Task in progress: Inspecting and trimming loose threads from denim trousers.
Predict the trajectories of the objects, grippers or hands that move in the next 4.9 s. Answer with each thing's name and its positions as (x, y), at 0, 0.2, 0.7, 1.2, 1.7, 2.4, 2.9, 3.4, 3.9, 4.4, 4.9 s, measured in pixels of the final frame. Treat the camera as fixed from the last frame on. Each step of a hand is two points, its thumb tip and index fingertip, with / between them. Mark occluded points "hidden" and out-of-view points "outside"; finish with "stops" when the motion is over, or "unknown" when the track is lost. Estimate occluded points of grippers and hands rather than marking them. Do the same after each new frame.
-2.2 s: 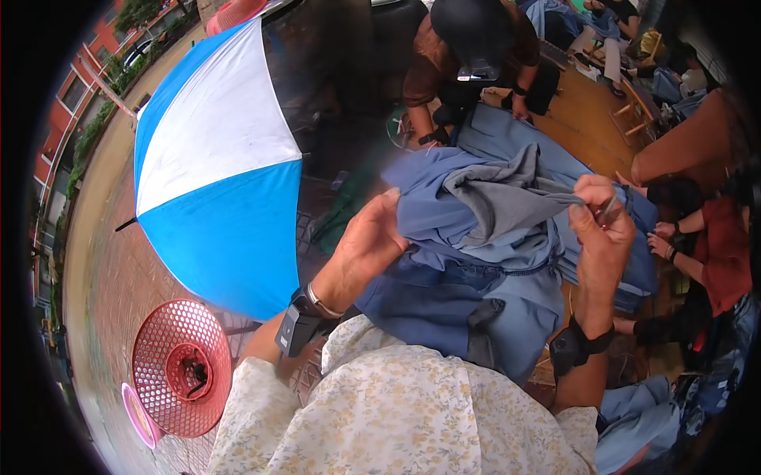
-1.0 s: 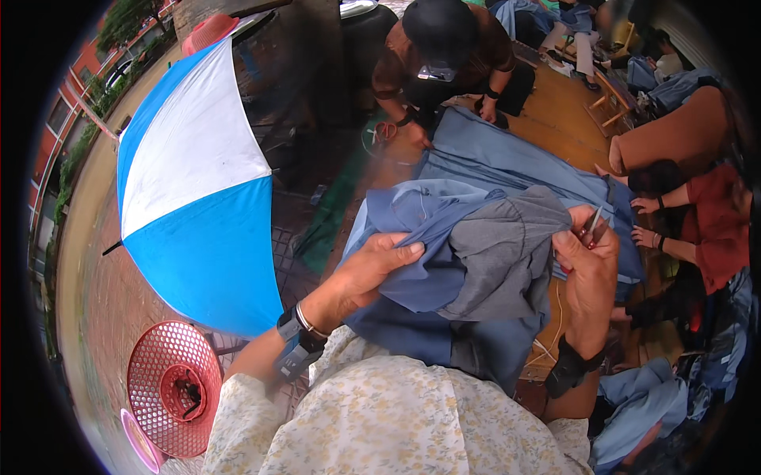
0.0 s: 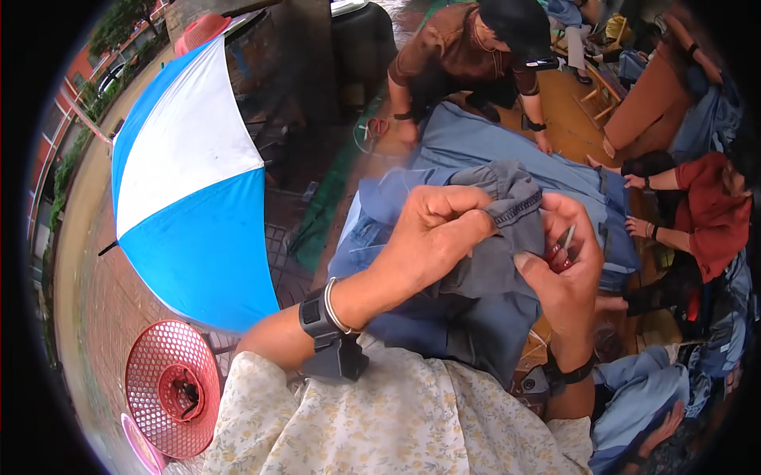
blue denim trousers with grey pocket lining: (458, 273) (457, 270) (440, 284) (439, 217) (433, 237) (447, 226) (451, 245) (453, 251) (458, 245) (452, 249) (450, 248)
small red thread snips: (562, 249) (560, 251) (589, 304) (573, 293) (571, 290) (601, 297) (587, 322) (569, 314) (583, 327) (563, 311) (582, 314)
left hand: (486, 229)/(487, 240) (482, 224)/(503, 211) (483, 229)/(485, 220) (510, 255)/(515, 270) (521, 281)/(532, 270) (524, 293)/(554, 281) (537, 295)/(532, 301) (533, 306)/(538, 296) (531, 299)/(534, 298) (522, 301)/(526, 303) (525, 298)/(532, 299)
right hand: (523, 242)/(537, 203) (531, 256)/(538, 212) (553, 271)/(564, 255) (534, 281)/(540, 270) (538, 279)/(542, 278) (570, 299)/(571, 299) (581, 324)/(578, 323) (544, 311)/(546, 300) (563, 316)/(565, 311) (540, 303)/(540, 302) (575, 310)/(576, 299)

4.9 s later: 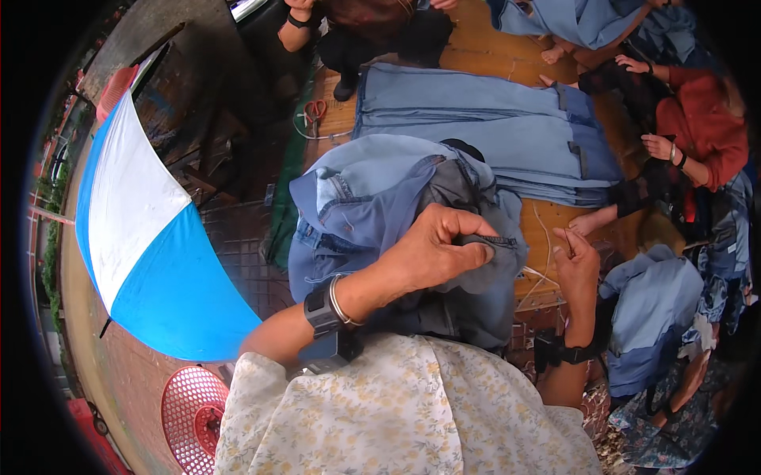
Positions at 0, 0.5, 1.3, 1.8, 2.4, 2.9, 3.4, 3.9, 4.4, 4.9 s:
blue denim trousers with grey pocket lining: (392, 221) (396, 224) (396, 220) (389, 218) (390, 221) (392, 226) (390, 227) (385, 224) stops
small red thread snips: (567, 247) (550, 243) (531, 248) (546, 234) (522, 247) (520, 254) (518, 252) (527, 242) (540, 228) (500, 262)
left hand: (490, 252)/(499, 251) (491, 250)/(498, 250) (489, 246)/(489, 243) (477, 229)/(484, 230) (487, 248)/(494, 245) (490, 262)/(498, 256) (490, 265)/(496, 260) (471, 253)/(479, 249) (460, 260)/(465, 255) (461, 264)/(469, 262)
right hand: (559, 245)/(557, 233) (532, 219)/(528, 234) (501, 236)/(504, 243) (544, 233)/(530, 223) (513, 255)/(520, 233) (516, 259)/(514, 243) (512, 258)/(509, 254) (503, 244)/(501, 252) (548, 230)/(536, 210) (498, 273)/(496, 258)

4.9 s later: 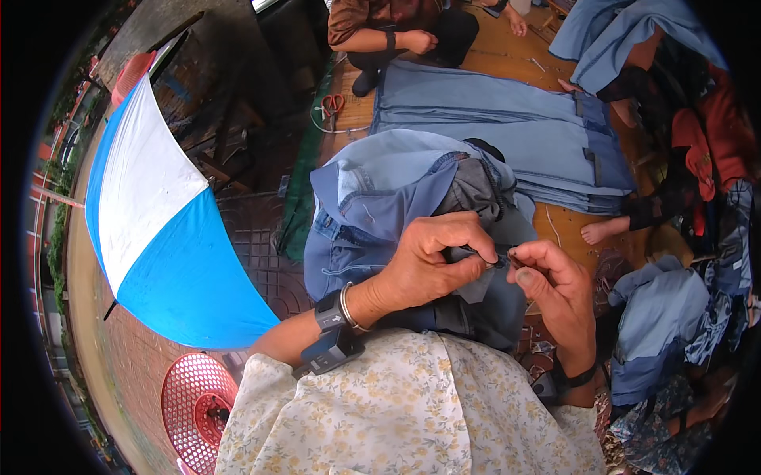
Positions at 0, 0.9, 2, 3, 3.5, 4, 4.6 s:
small red thread snips: (518, 261) (618, 248) (557, 243) (534, 245) (548, 243) (583, 279) (448, 234)
left hand: (480, 261)/(489, 260) (490, 259)/(485, 246) (497, 239)/(497, 241) (496, 242)/(498, 241) (500, 242)/(501, 241) (507, 288)/(509, 281) (336, 234)/(344, 241)
right hand: (517, 272)/(515, 258) (604, 237)/(598, 248) (557, 248)/(546, 231) (526, 248)/(533, 232) (531, 242)/(538, 231) (555, 270)/(557, 273) (423, 244)/(426, 208)

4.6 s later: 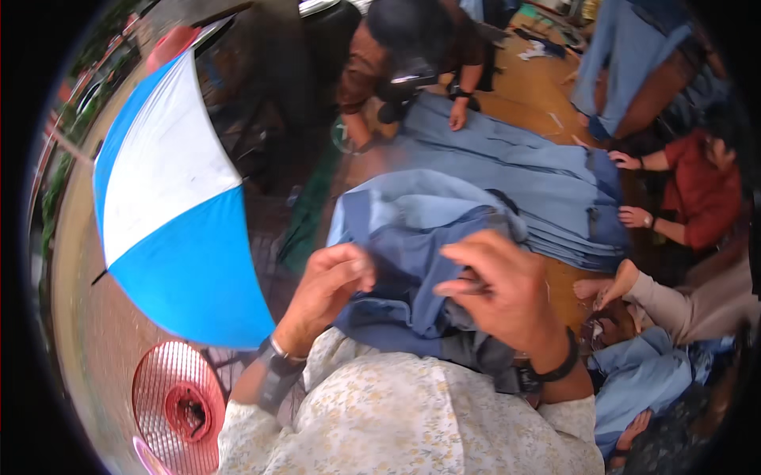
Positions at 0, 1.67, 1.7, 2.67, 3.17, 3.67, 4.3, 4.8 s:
blue denim trousers with grey pocket lining: (419, 261) (476, 289) (476, 290) (478, 304) (455, 302) (418, 290) (413, 293) (407, 286)
small red thread snips: (473, 283) hidden hidden hidden hidden (565, 300) (536, 287) (516, 267)
left hand: (361, 263)/(366, 271) (372, 189)/(377, 181) (373, 189)/(378, 180) (384, 195)/(392, 187) (332, 202)/(348, 194) (340, 254)/(351, 240) (315, 314)/(329, 276) (317, 298)/(329, 278)
right hand: (448, 288)/(458, 256) (541, 313)/(545, 313) (539, 312)/(543, 312) (514, 299)/(519, 302) (498, 293)/(504, 296) (541, 292)/(542, 290) (517, 277)/(506, 276) (487, 270)/(490, 246)

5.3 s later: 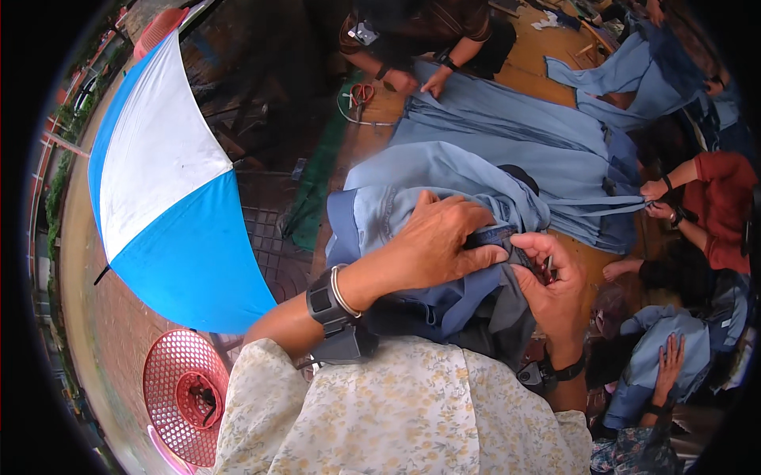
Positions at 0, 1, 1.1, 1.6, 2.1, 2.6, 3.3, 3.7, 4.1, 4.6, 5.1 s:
small red thread snips: (547, 268) (572, 283) (565, 281) (534, 265) (542, 263) (527, 266) (544, 279) (588, 306) (590, 269) (526, 252) (527, 254)
left hand: (495, 252)/(490, 221) (495, 272)/(494, 268) (494, 270)/(493, 267) (493, 279)/(496, 269) (492, 278)/(495, 268) (484, 278)/(496, 269) (489, 271)/(498, 268) (486, 274)/(497, 269) (492, 270)/(502, 275) (486, 272)/(496, 273) (488, 275)/(497, 274)
right hand: (512, 264)/(518, 241) (538, 293)/(546, 278) (534, 290)/(544, 270) (523, 276)/(534, 250) (522, 271)/(533, 252) (527, 275)/(535, 252) (507, 268)/(525, 258) (572, 299)/(580, 303) (571, 277)/(583, 254) (524, 269)/(520, 238) (522, 267)/(522, 246)

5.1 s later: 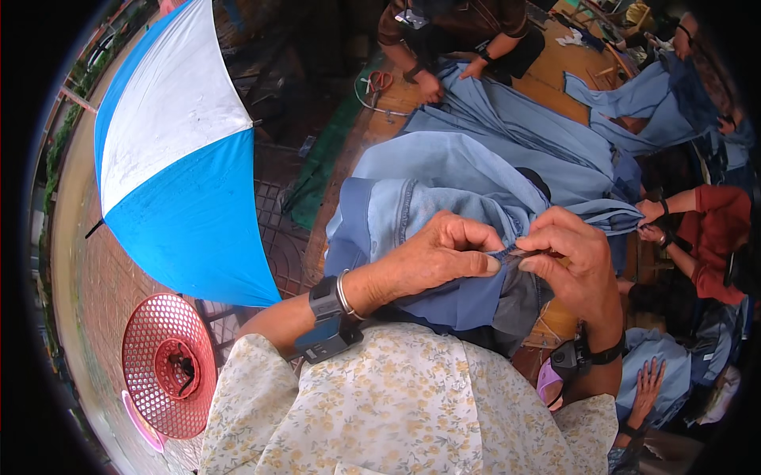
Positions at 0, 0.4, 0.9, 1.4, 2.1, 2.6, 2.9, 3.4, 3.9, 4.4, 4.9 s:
blue denim trousers with grey pocket lining: (434, 211) (435, 212) (440, 235) (434, 239) (443, 239) (441, 238) (436, 239) (428, 249) stops
small red thread snips: (531, 253) (530, 255) (572, 223) (549, 250) (572, 246) (577, 248) (563, 250) (533, 254) (489, 260) (487, 261) (483, 263)
left hand: (492, 268)/(501, 268) (493, 269)/(502, 269) (493, 241)/(509, 232) (349, 209)/(358, 203) (367, 178)/(368, 194) (361, 187)/(374, 197) (370, 181)/(380, 202) (407, 225)/(415, 215) (422, 241)/(446, 231) (426, 252)/(452, 230) (422, 248)/(449, 233)
right hand: (525, 265)/(528, 244) (529, 267)/(527, 245) (551, 228)/(556, 200) (516, 261)/(528, 237) (551, 253)/(558, 238) (560, 255)/(565, 240) (559, 254)/(564, 239) (567, 245)/(566, 208) (477, 272)/(474, 242) (477, 271)/(474, 247) (477, 274)/(471, 251)

